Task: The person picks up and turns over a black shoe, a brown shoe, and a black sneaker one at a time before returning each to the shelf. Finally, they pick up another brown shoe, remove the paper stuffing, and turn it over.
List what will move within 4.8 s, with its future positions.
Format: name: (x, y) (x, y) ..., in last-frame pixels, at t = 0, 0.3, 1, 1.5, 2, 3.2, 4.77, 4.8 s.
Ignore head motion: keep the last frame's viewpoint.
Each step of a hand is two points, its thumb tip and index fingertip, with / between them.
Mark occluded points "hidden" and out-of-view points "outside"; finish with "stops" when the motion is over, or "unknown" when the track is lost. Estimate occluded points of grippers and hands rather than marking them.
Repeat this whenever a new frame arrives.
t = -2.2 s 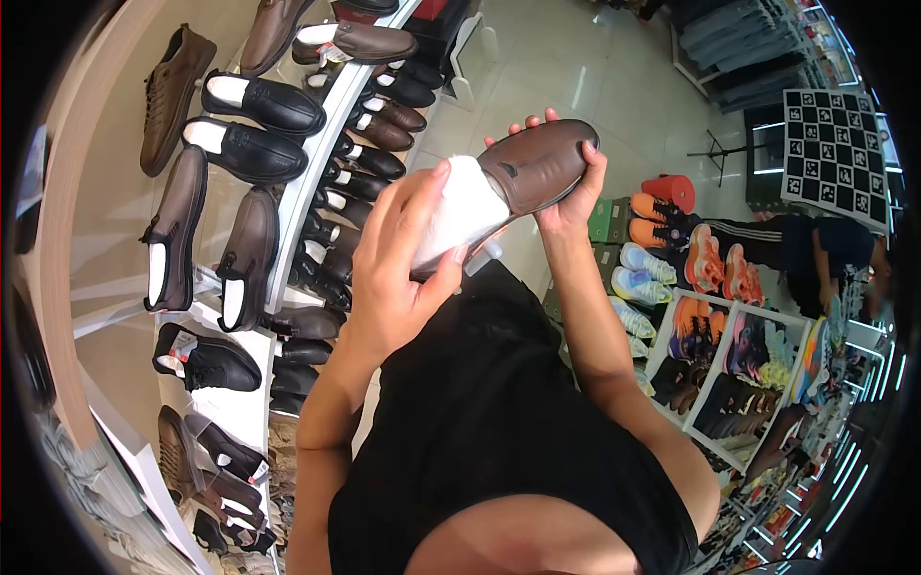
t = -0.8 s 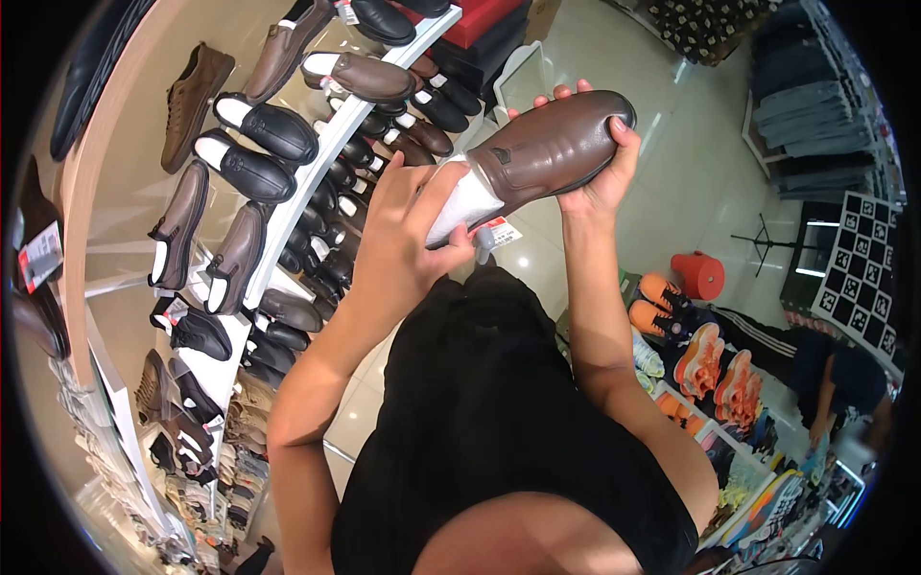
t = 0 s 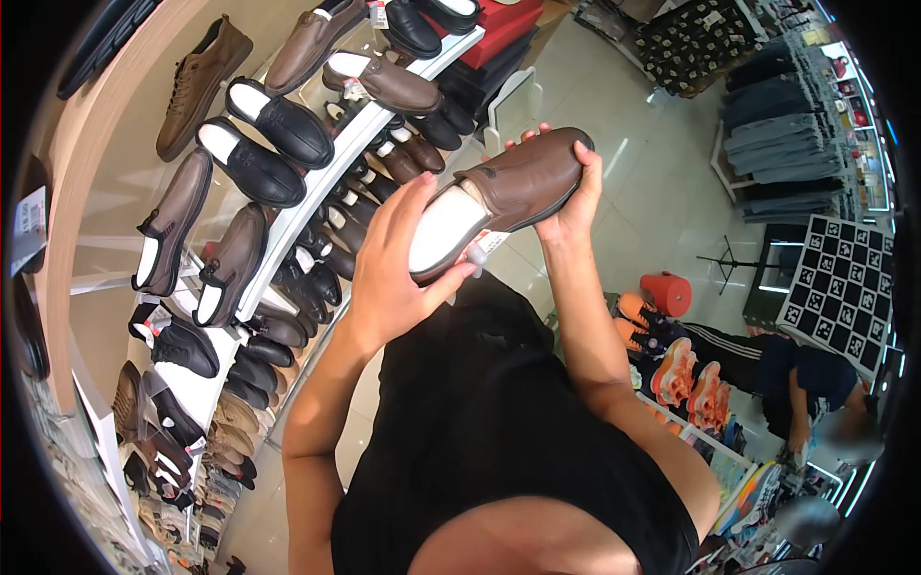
glossy brown slip-on shoe with black sole: (498, 198) (507, 172) (551, 120) (506, 139) (453, 261) (270, 482) (252, 555) (250, 555)
left hand: (458, 266)/(437, 181) (475, 211)/(459, 167) (481, 137)/(496, 140) (507, 207)/(457, 159) (478, 333)/(405, 303) (278, 483)/(265, 468) (263, 544)/(243, 554) (262, 544)/(242, 554)
right hand: (581, 145)/(543, 128) (581, 108)/(545, 115) (587, 69)/(571, 57) (525, 78)/(502, 76) (453, 189)/(427, 166) (279, 445)/(245, 412) (266, 568)/(231, 551) (264, 568)/(231, 551)

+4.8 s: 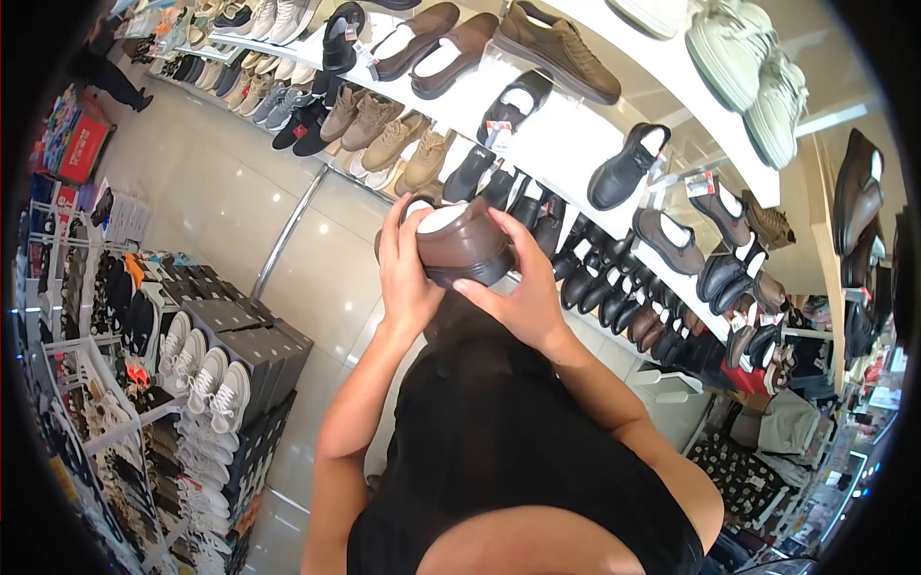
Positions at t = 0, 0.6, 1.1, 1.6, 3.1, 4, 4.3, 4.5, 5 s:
glossy brown slip-on shoe with black sole: (453, 240) (350, 159) (384, 130) (306, 80) (368, 42) (417, 41) stops
matte brown loafer with stitched toe: (416, 40) (416, 40) (416, 40) (416, 40) (405, 90) (412, 196) (360, 197) (345, 205) (351, 270)
left hand: (447, 259)/(427, 209) (369, 124)/(344, 103) (321, 103)/(334, 110) (236, 58)/(278, 73) (339, 45)/(351, 40) (367, 63)/(369, 58) (330, 115)/(359, 143) (338, 147)/(369, 154) (353, 214)/(389, 218)
right hand: (459, 285)/(494, 212) (433, 108)/(386, 125) (437, 39)/(408, 41) (358, 0)/(353, 3) (343, 113)/(392, 122) (365, 244)/(404, 243) (339, 259)/(390, 240) (319, 269)/(372, 244) (290, 354)/(374, 352)

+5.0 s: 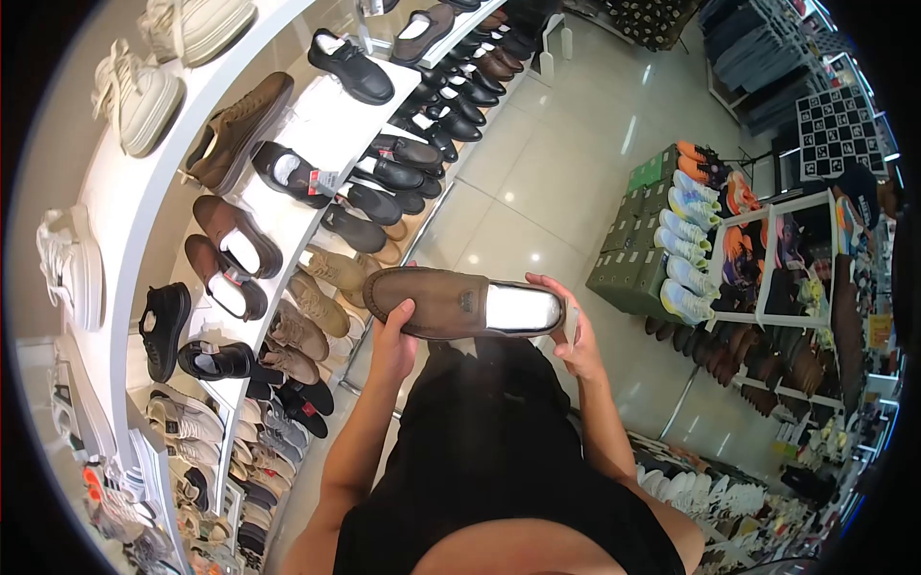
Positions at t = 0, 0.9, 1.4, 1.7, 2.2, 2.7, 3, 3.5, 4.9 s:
matte brown loafer with stitched toe: (463, 305) (580, 181) (538, 97) (539, 58) (572, 39) (597, 19) (596, 9) outside outside
left hand: (408, 302)/(409, 271) (563, 163)/(544, 139) (511, 79)/(496, 65) (510, 37)/(500, 27) (548, 11)/(543, 5) outside outside outside outside
right hand: (555, 352)/(542, 277) (654, 167)/(627, 166) (609, 84)/(593, 89) (606, 57)/(597, 59) (629, 52)/(616, 51) (640, 22)/(629, 23) (635, 10)/(624, 11) outside outside

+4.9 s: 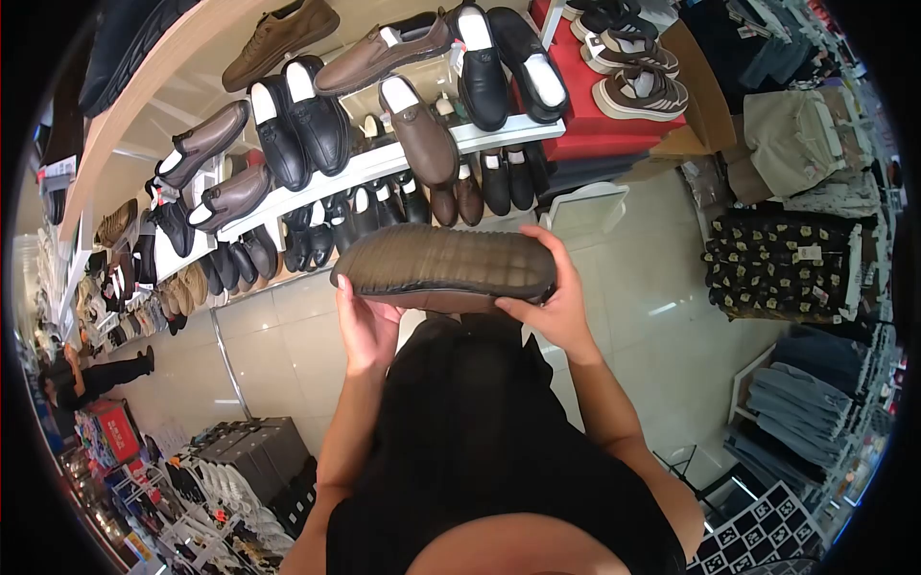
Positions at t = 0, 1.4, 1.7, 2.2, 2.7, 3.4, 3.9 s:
matte brown loafer with stitched toe: (446, 269) (460, 450) (501, 424) (578, 432) (571, 401) (428, 380) (412, 350)
left hand: (335, 275)/(372, 250) (395, 444)/(414, 395) (433, 442)/(433, 376) (516, 481)/(505, 393) (523, 442)/(485, 377) (425, 440)/(344, 377) (429, 427)/(347, 374)
right hand: (497, 301)/(523, 227) (529, 459)/(518, 424) (603, 417)/(585, 394) (633, 420)/(599, 412) (618, 409)/(614, 364) (526, 345)/(478, 337) (472, 302)/(437, 296)

